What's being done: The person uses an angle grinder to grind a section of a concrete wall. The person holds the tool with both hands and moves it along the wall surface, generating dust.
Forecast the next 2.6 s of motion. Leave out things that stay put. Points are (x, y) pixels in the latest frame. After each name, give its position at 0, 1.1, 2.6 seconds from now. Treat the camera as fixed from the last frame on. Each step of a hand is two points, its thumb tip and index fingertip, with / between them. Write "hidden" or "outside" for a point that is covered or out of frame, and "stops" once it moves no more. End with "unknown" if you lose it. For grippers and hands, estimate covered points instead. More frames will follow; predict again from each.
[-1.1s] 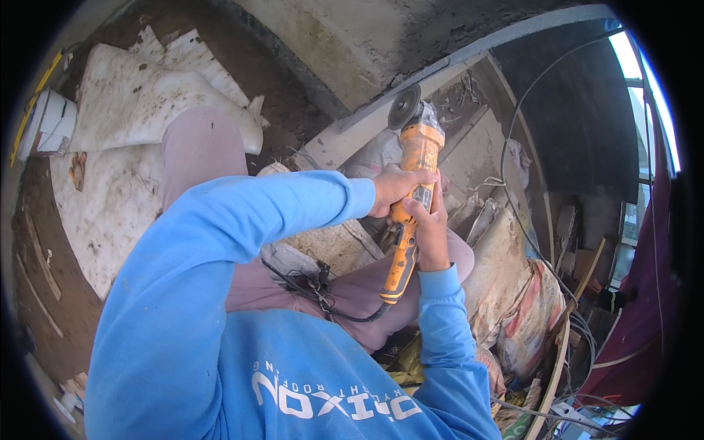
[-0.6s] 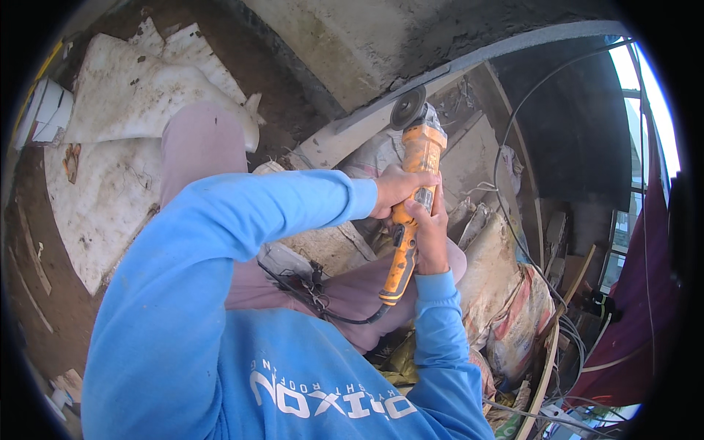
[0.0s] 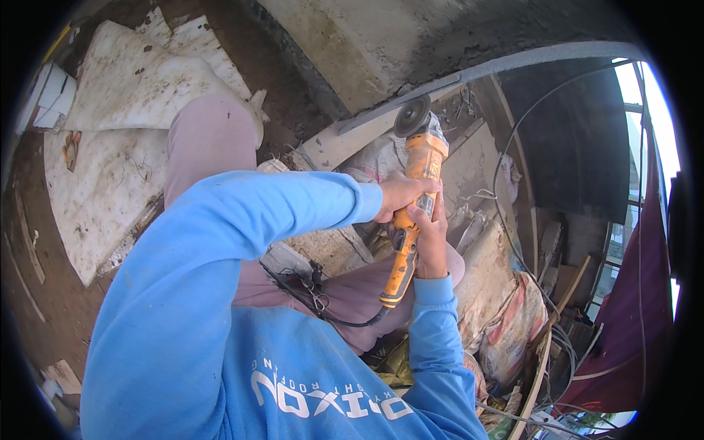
orange angle grinder: (419, 187) (410, 187) (401, 190)
left hand: (438, 186)/(430, 190) (429, 186)/(423, 192) (420, 182)/(413, 192)
right hand: (410, 207)/(425, 180) (403, 206)/(416, 180) (393, 203)/(408, 178)

